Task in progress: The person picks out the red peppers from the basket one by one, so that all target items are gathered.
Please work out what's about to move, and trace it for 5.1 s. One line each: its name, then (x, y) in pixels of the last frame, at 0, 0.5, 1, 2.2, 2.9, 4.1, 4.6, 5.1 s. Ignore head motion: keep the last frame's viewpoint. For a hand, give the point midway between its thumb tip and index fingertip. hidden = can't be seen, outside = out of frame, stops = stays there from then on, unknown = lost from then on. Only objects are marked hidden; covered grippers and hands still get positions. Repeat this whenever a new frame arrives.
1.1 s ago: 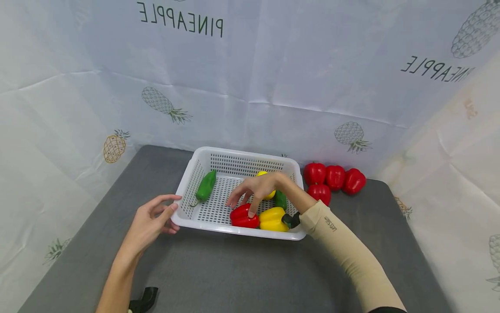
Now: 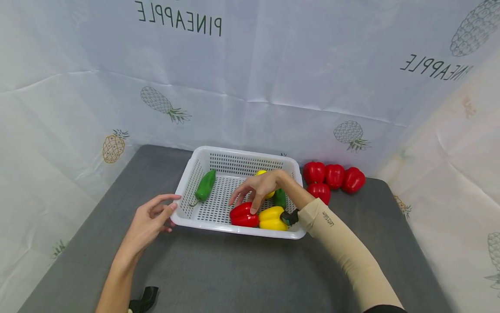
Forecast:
red bell pepper: (245, 215) (242, 209) (250, 199) (306, 185) (340, 188) (344, 205) stops
right hand: (240, 211) (240, 204) (250, 195) (310, 180) (347, 181) (349, 200) stops

